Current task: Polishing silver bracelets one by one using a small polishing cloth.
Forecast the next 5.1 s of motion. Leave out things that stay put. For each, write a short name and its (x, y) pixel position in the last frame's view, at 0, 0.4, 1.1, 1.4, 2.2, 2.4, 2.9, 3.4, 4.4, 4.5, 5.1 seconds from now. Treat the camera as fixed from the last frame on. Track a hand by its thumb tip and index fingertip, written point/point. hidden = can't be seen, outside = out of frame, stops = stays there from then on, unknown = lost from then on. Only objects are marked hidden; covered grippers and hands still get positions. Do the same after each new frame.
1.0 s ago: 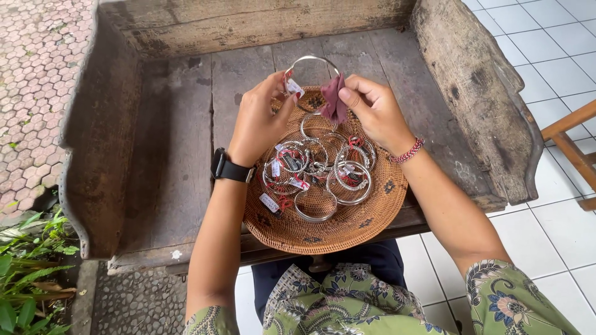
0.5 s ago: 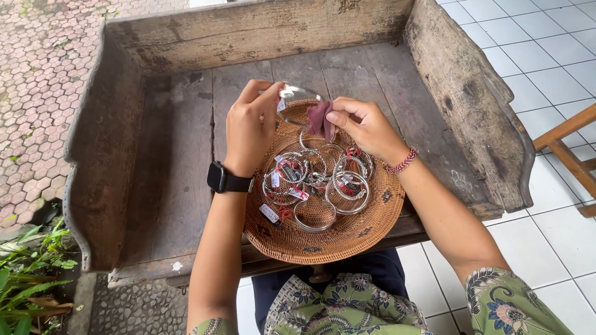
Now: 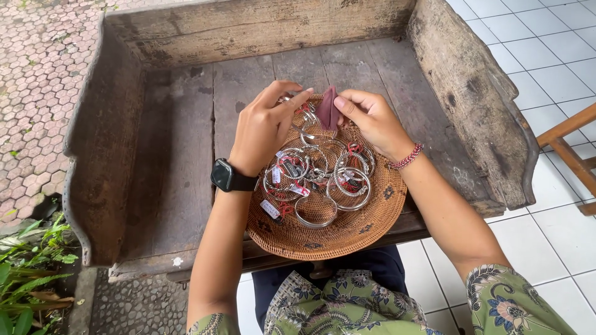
silver bracelet with white tag: (304, 112) (310, 119) (313, 124) (314, 121) (314, 123) (315, 112) (317, 117) (312, 117) stops
maroon polishing cloth: (328, 110) (328, 110) (329, 119) (329, 114) (324, 110) (356, 92) (328, 125) (330, 126) (331, 135) stops
left hand: (291, 104)/(310, 96) (295, 112)/(313, 101) (300, 120)/(313, 109) (310, 130)/(316, 107) (313, 129)/(315, 128) (309, 123)/(311, 121) (319, 136)/(320, 131) (319, 139)/(323, 141) (321, 141)/(320, 144) (321, 141)/(320, 143) (323, 143)/(325, 144)
right hand: (337, 97)/(329, 110) (341, 94)/(325, 102) (326, 120)/(317, 121) (326, 117)/(320, 116) (332, 107)/(329, 103) (355, 89)/(352, 88) (321, 127)/(318, 124) (324, 124)/(320, 121) (322, 125)/(321, 127) (322, 120)/(322, 128) (321, 127)/(322, 133)

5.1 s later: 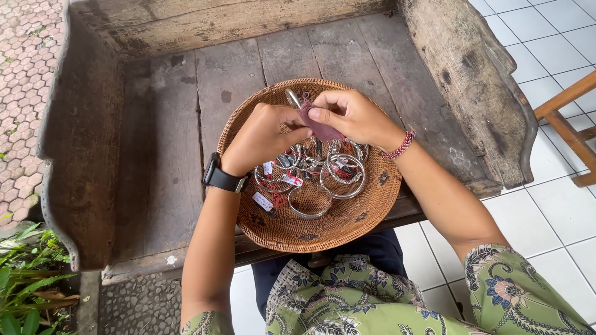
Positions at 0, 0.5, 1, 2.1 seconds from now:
maroon polishing cloth: (320, 124) (319, 125) (317, 121) (314, 113)

